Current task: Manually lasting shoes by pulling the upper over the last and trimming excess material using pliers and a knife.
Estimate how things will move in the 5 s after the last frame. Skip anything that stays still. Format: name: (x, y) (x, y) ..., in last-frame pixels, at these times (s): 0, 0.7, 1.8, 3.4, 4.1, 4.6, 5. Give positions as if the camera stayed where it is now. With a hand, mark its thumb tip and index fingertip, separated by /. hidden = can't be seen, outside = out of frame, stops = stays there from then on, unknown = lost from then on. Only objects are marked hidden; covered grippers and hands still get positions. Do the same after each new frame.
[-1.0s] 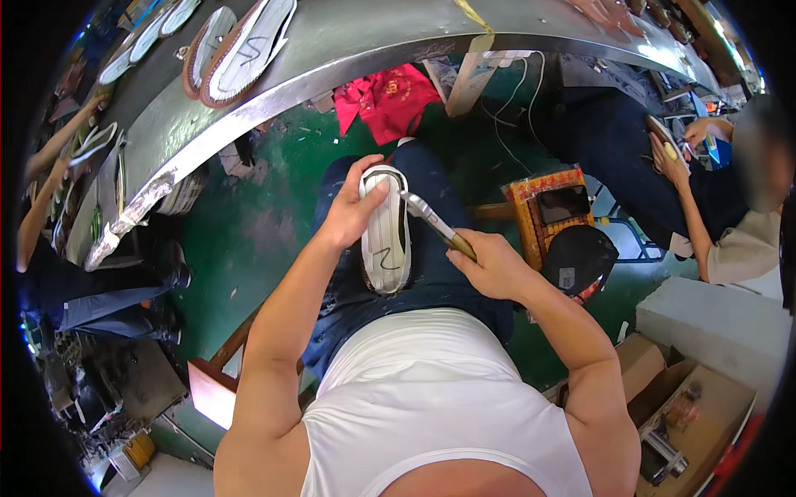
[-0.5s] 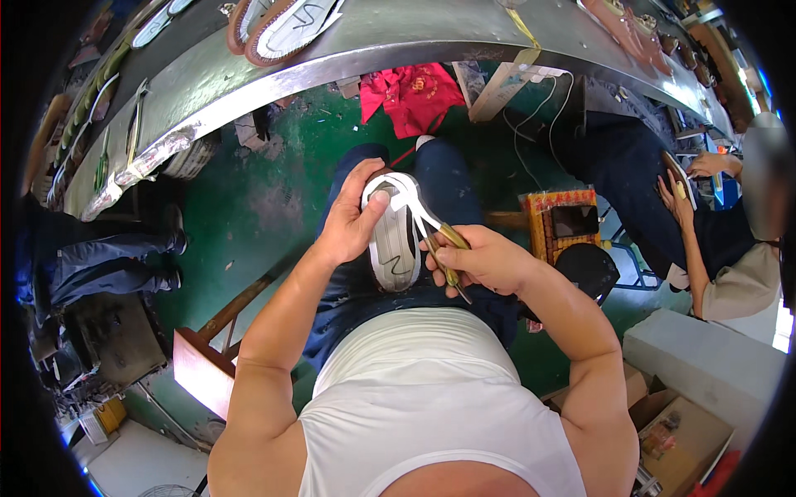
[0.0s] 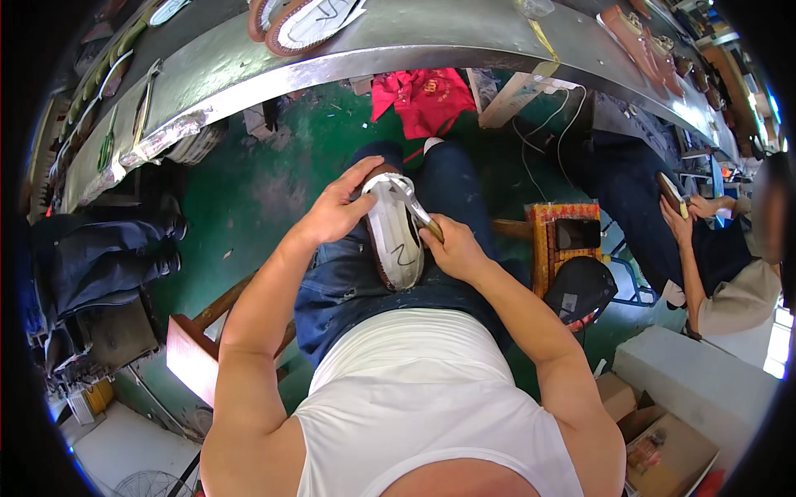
brown shoe with white insole on a last: (394, 231) (397, 231) (404, 228) (433, 217) (439, 221) (435, 221) (435, 183)
metal lasting pliers with olive handles: (420, 215) (423, 215) (439, 209) (465, 233) (464, 201) (464, 227) (499, 230)
left hand: (372, 192)/(377, 159) (386, 190)/(383, 159) (391, 202)/(377, 176) (406, 203)/(409, 201) (432, 230)/(437, 198) (423, 266)/(407, 203) (437, 170)/(417, 125)
right hand: (422, 231)/(425, 219) (424, 233)/(425, 223) (440, 229)/(445, 228) (473, 250)/(475, 228) (474, 214)/(480, 216) (469, 242)/(472, 256) (502, 237)/(488, 248)

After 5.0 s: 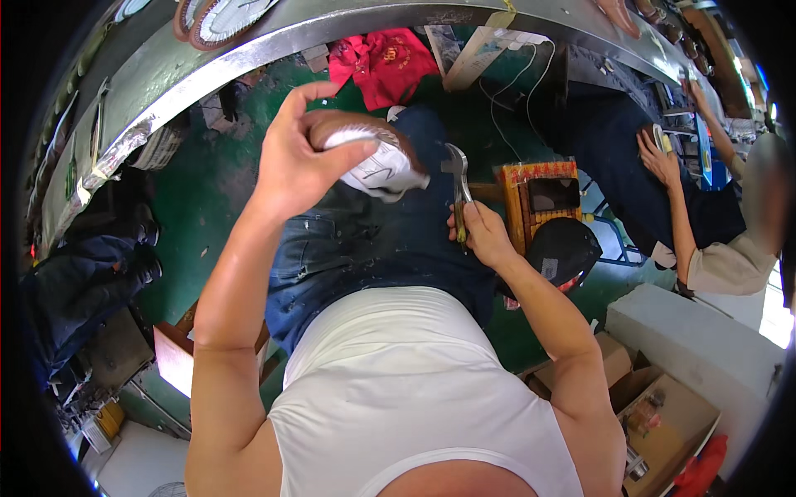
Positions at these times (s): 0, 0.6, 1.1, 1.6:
brown shoe with white insole on a last: (371, 155) (390, 199) stops
metal lasting pliers with olive handles: (461, 196) (441, 214) (429, 213) (424, 187)
left hand: (370, 142)/(346, 97) (376, 200)/(367, 175) (376, 193)/(371, 200) (369, 168)/(386, 170)
right hand: (465, 203)/(453, 216) (450, 240)/(453, 234) (436, 235)/(440, 225) (437, 207)/(452, 203)

